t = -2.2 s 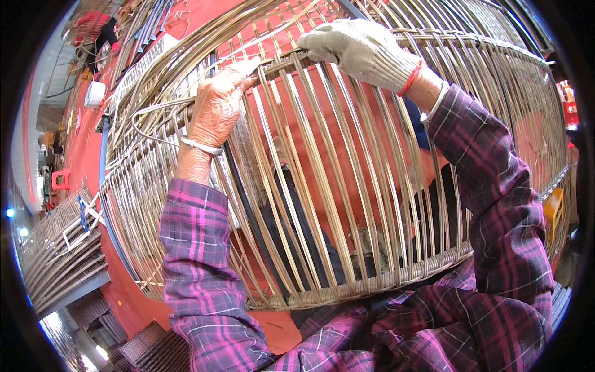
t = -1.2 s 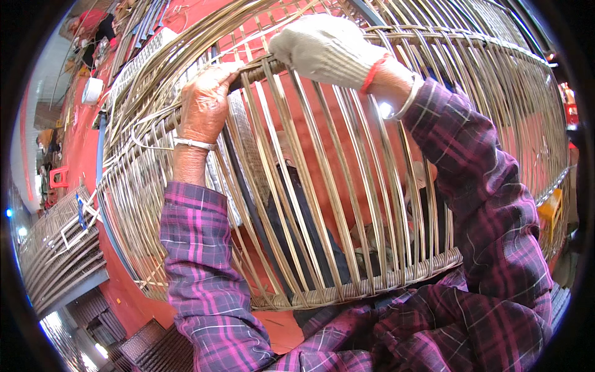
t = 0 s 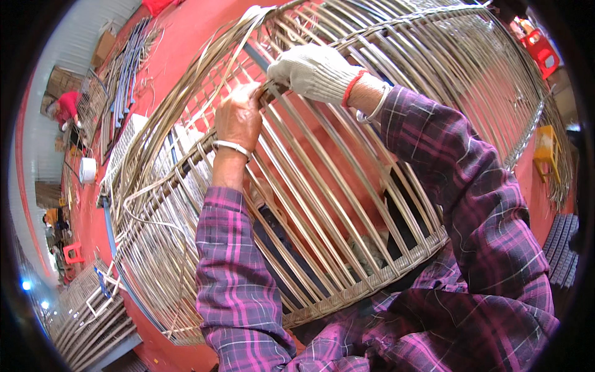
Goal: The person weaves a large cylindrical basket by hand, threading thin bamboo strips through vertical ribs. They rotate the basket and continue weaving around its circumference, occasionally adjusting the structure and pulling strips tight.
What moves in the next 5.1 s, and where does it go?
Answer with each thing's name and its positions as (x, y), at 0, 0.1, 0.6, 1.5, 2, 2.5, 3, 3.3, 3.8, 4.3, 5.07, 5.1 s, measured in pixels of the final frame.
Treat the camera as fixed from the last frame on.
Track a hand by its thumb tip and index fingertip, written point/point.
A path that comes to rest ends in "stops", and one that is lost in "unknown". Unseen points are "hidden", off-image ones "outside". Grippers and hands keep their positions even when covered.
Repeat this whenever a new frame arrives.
large ribbed wicker basket frame: (321, 163) (320, 157) (331, 145) (350, 132) (339, 137) (327, 138) (300, 106) (319, 101) (348, 94) (300, 168) (286, 194) (291, 196)
left hand: (257, 90)/(259, 86) (255, 92)/(255, 87) (295, 70)/(291, 59) (305, 58)/(308, 50) (291, 77)/(289, 62) (279, 90)/(273, 76) (289, 104)/(272, 84) (288, 101)/(272, 84) (288, 95)/(276, 80) (287, 131)/(270, 108) (300, 309)/(263, 300) (305, 308)/(267, 299)
right hand: (285, 79)/(283, 78) (292, 75)/(287, 70) (333, 44)/(329, 44) (363, 34)/(351, 29) (330, 45)/(329, 44) (309, 57)/(317, 57) (320, 65)/(322, 35) (322, 70)/(319, 56) (312, 65)/(333, 63) (283, 80)/(295, 65) (300, 57)/(321, 54) (303, 53)/(324, 50)

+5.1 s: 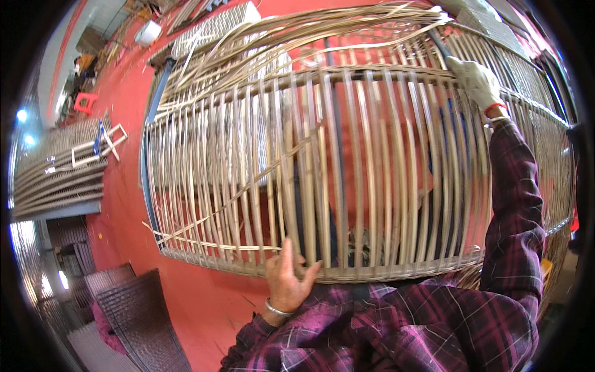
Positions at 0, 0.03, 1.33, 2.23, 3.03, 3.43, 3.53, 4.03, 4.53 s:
large ribbed wicker basket frame: (358, 153) (360, 158) (266, 190) (263, 188) (256, 184) (310, 166) (311, 161) (303, 167) (283, 167)
long thin weaving strip: (251, 183) (251, 183) (251, 183) (237, 216) (208, 160) (227, 145) (232, 141) stops
left hand: (317, 265)/(287, 236) (323, 268)/(293, 237) (171, 256)/(168, 248) (143, 221)/(144, 228) (111, 202)/(105, 199) (147, 201)/(148, 193) (146, 202)/(147, 194) (146, 194)/(146, 202) (138, 182)/(140, 187)
right hand: (449, 61)/(458, 72) (452, 61)/(462, 70) (328, 231)/(310, 214) (329, 233)/(315, 215) (329, 242)/(317, 218) (316, 209)/(299, 189) (305, 163)/(290, 147) (296, 100)/(302, 102) (290, 106)/(304, 100)

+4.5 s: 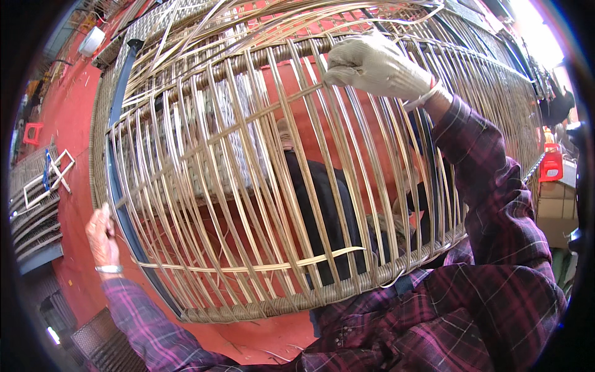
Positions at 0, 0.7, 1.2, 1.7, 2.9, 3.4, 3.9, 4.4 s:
large ribbed wicker basket frame: (311, 153) (322, 145) (327, 148) (325, 152) (328, 151) (340, 146) stops
long thin weaving strip: (228, 130) (243, 88) (240, 88) (238, 88) (244, 83) (256, 79) (260, 79) (256, 75)
left hand: (102, 209)/(105, 215) (88, 156)/(91, 159) (89, 154)/(94, 163) (90, 152)/(91, 159) (87, 158)/(86, 159) (87, 162)/(85, 162) (89, 165)/(87, 165) (90, 169)/(87, 168)
right hand: (327, 77)/(337, 72) (372, 45)/(368, 28) (362, 39)/(360, 38) (363, 47)/(362, 40) (361, 51)/(369, 43) (400, 30)/(396, 26) (387, 43)/(387, 42) (379, 18)/(385, 14)

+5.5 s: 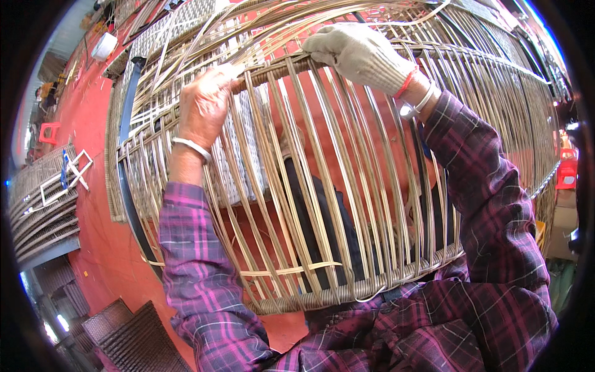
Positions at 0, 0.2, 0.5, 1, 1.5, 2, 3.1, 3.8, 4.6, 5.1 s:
large ribbed wicker basket frame: (325, 158) (328, 160) (314, 157) (296, 164) (292, 163) (265, 173) (277, 172) (348, 148) (380, 133) (369, 138)
long thin weaving strip: (251, 74) (252, 71) (211, 88) (173, 113) (169, 116) (149, 132) (150, 128) (272, 63) stops
left hand: (236, 81)/(242, 70) (236, 74)/(242, 68) (196, 109)/(196, 91) (168, 128)/(171, 118) (162, 131)/(162, 116) (129, 154)/(130, 151) (121, 159)/(120, 152) (255, 77)/(259, 65) (335, 52)/(335, 44) (331, 66)/(330, 43)
right hand: (319, 49)/(323, 55) (312, 52)/(308, 49) (278, 74)/(278, 51) (216, 91)/(216, 89) (205, 88)/(209, 84) (162, 121)/(167, 116) (159, 144)/(154, 126) (365, 49)/(361, 36) (371, 55)/(370, 52) (366, 52)/(360, 35)

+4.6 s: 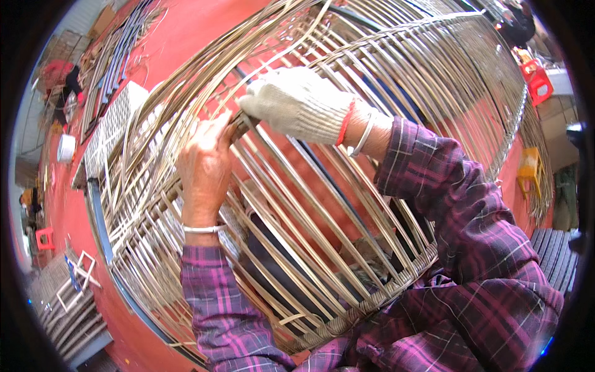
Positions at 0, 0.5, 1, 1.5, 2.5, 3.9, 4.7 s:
large ribbed wicker basket frame: (302, 181) (297, 187) (305, 234) (277, 244) (277, 244) (257, 289) (252, 285)
short thin weaving strip: (288, 320) (288, 320) (288, 320) (288, 320) (235, 335) (230, 365) (223, 362)
left hand: (229, 125)/(227, 115) (234, 136)/(224, 114) (248, 301)/(238, 286) (202, 341)/(188, 337) (194, 361)/(195, 356) (192, 347)/(191, 347) (193, 344)/(197, 351)
right hand: (263, 109)/(262, 105) (256, 109)/(246, 91) (380, 276)/(377, 223) (364, 273)/(346, 273) (379, 260)/(366, 261) (264, 320)/(251, 321) (255, 345)/(238, 334)

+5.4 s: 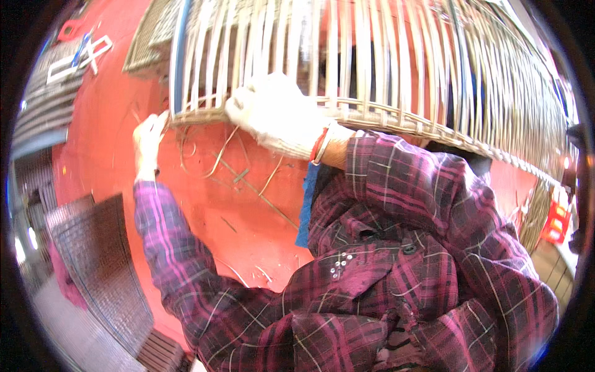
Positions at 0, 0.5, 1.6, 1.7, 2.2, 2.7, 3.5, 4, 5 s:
large ribbed wicker basket frame: (372, 51) (393, 62) (400, 73) (400, 75) (416, 75) (408, 69) (369, 58) (352, 56) (324, 52)
short thin weaving strip: (216, 99) (254, 115) (305, 119) (305, 119) (305, 119) (305, 119) (218, 121) (197, 125) (192, 124)
left hand: (161, 116)/(164, 122) (326, 133)/(337, 101) (332, 134)/(344, 101) (356, 142)/(377, 113) (383, 129)/(391, 120) (401, 137)/(414, 123) (256, 126)/(262, 101) (255, 124)/(262, 110) (202, 128)/(201, 111)
right hand: (247, 118)/(242, 107) (381, 135)/(382, 102) (418, 139)/(422, 122) (417, 138)/(420, 124) (408, 136)/(410, 127) (436, 141)/(439, 128) (305, 125)/(293, 105) (295, 136)/(280, 115) (225, 120)/(218, 114)

